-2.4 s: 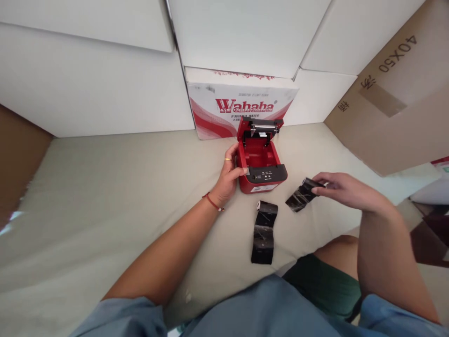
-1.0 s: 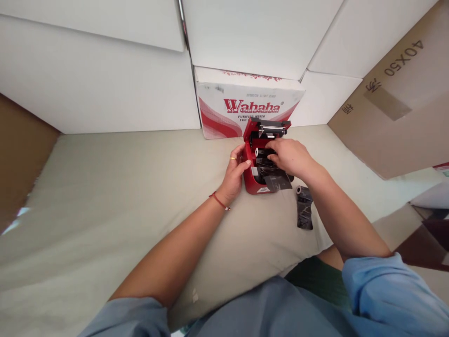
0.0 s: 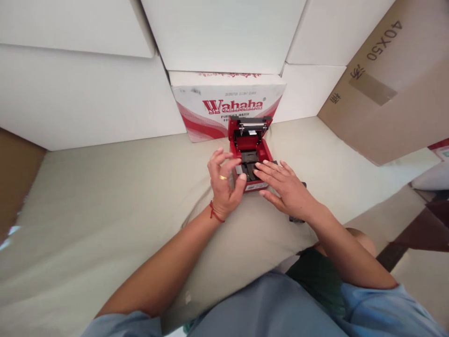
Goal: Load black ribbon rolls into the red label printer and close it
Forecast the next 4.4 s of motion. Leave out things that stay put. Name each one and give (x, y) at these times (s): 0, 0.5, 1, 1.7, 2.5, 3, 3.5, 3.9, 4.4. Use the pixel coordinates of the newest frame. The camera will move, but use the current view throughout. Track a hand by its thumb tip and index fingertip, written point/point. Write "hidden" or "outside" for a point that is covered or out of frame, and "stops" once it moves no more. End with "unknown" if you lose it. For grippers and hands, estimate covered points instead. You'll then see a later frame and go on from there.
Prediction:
black ribbon roll with long tail: (249, 165) (252, 164) (255, 173) (252, 173) (253, 173) (251, 160) (254, 165) (271, 168) (264, 231)
left hand: (243, 175)/(242, 162) (253, 188)/(262, 182) (254, 188)/(260, 182) (240, 172)/(239, 154) (238, 168)/(222, 140) (240, 169)/(229, 143) stops
right hand: (260, 191)/(248, 174) (270, 134)/(266, 115) (265, 147)/(257, 145) (256, 172)/(256, 157) (262, 186)/(253, 178) (261, 157)/(255, 164) (254, 158)/(251, 154) (274, 169)/(274, 165) (286, 186)/(280, 184)

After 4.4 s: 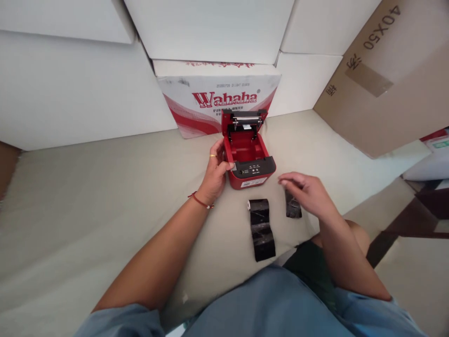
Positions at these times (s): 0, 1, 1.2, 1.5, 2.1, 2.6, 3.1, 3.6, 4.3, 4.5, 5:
black ribbon roll with short crinkled tail: (293, 200) (255, 165) (250, 159) (250, 156) (245, 162) (246, 159) (251, 168) (247, 169) (248, 169) (248, 169) (247, 158)
left hand: (234, 164)/(224, 139) (235, 163)/(225, 140) (236, 163)/(226, 140) (236, 163)/(226, 139) (230, 161)/(222, 143) (251, 179)/(261, 172) (250, 180)/(260, 174) (228, 163)/(234, 147) (231, 163)/(214, 135) (231, 163)/(215, 135) (234, 165)/(220, 138)
right hand: (282, 182)/(276, 180) (263, 155)/(256, 148) (255, 149)/(248, 145) (251, 147)/(243, 142) (261, 188)/(249, 175) (269, 132)/(259, 122) (257, 147)/(251, 145) (252, 171)/(250, 152) (258, 182)/(248, 175) (259, 180)/(249, 175) (261, 151)/(251, 157)

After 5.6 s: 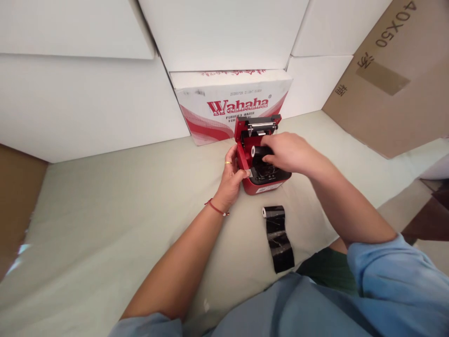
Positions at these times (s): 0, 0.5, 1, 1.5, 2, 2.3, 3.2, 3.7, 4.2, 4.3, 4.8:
black ribbon roll with long tail: (278, 235) (278, 235) (280, 237) (267, 165) (262, 164) (257, 165) (261, 163) (264, 165) (268, 176) stops
black ribbon roll with short crinkled tail: (262, 161) (309, 203) (307, 215) stops
left hand: (250, 169)/(237, 145) (249, 172)/(237, 145) (250, 171)/(238, 145) (250, 169)/(238, 145) (250, 169)/(238, 144) (250, 169)/(239, 145) (267, 189)/(272, 180) (264, 189)/(273, 184) (259, 184)/(263, 170) (254, 179)/(254, 159) (248, 169)/(236, 145)
right hand: (266, 157)/(262, 152) (307, 190)/(300, 186) (279, 220)/(270, 215) (266, 154)/(259, 149) (257, 154)/(254, 149) (271, 166)/(262, 163) (277, 188)/(265, 179) (267, 121)/(257, 116) (271, 171)/(265, 161) (270, 171)/(265, 161) (276, 171)/(267, 163)

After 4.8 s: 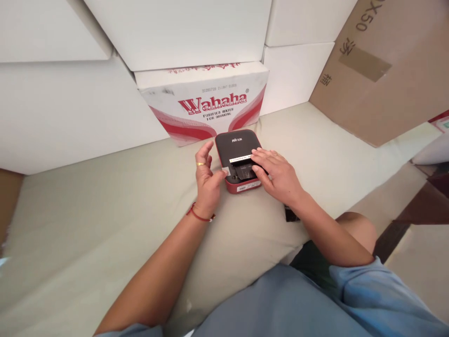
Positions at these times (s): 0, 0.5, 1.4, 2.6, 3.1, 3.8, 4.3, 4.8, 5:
black ribbon roll with long tail: (243, 172) (242, 171) (245, 162) (246, 230) stops
black ribbon roll with short crinkled tail: (290, 213) (290, 213) (290, 213) (290, 197) (281, 201) (241, 158) (236, 166) (239, 166) (237, 159)
left hand: (227, 168)/(212, 144) (229, 173)/(209, 140) (231, 169)/(218, 143) (228, 170)/(218, 143) (228, 168)/(218, 143) (230, 169)/(220, 143) (229, 167)/(219, 143) (226, 171)/(216, 148) (243, 186)/(251, 172)
right hand: (254, 168)/(246, 160) (257, 185)/(246, 179) (244, 156)/(240, 152) (294, 180)/(288, 176) (286, 193)/(275, 186) (243, 149)/(233, 143) (252, 181)/(241, 175) (260, 183)/(245, 177) (258, 183)/(245, 177)

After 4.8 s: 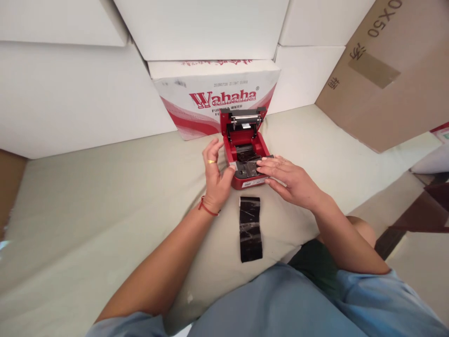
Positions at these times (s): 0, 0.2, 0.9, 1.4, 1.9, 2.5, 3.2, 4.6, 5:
black ribbon roll with short crinkled tail: (246, 162) (246, 155) (249, 160) (251, 167) (248, 170) (251, 169) (246, 163) (295, 209) (289, 207)
left hand: (234, 166)/(225, 142) (250, 182)/(260, 167) (254, 183)/(269, 176) (248, 181)/(259, 169) (232, 163)/(233, 145) (234, 167)/(210, 135) (237, 163)/(221, 140) (228, 157)/(223, 144) (228, 156)/(223, 145)
right hand: (267, 180)/(252, 173) (265, 180)/(252, 173) (248, 109)/(241, 113) (260, 164)/(249, 152) (261, 163)/(249, 154) (267, 182)/(255, 177) (263, 162)/(257, 166) (288, 182)/(283, 179) (251, 211)/(244, 201)

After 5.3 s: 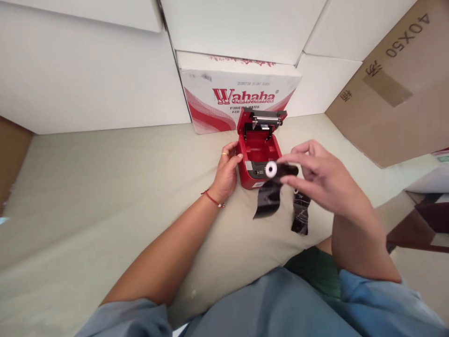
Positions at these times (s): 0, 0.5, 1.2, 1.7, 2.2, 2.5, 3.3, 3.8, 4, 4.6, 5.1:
black ribbon roll with long tail: (275, 183) (264, 161) (258, 158) (261, 158) (260, 159) (260, 161) (261, 169) (263, 169) (263, 170) (259, 158) (261, 157)
left hand: (242, 154)/(237, 144) (242, 153)/(237, 144) (241, 152)/(238, 144) (260, 181)/(270, 172) (261, 182)/(273, 176) (261, 183)/(273, 176) (247, 165)/(251, 145) (245, 160)/(227, 132) (246, 162)/(229, 133) (246, 160)/(238, 138) (248, 163)/(239, 139)
right hand: (280, 176)/(271, 164) (263, 150)/(257, 144) (268, 159)/(260, 152) (269, 192)/(262, 170) (288, 138)/(292, 108) (277, 114)/(262, 113) (273, 163)/(265, 156) (274, 183)/(263, 176) (275, 186)/(263, 179) (268, 146)/(262, 150) (262, 153)/(258, 147)

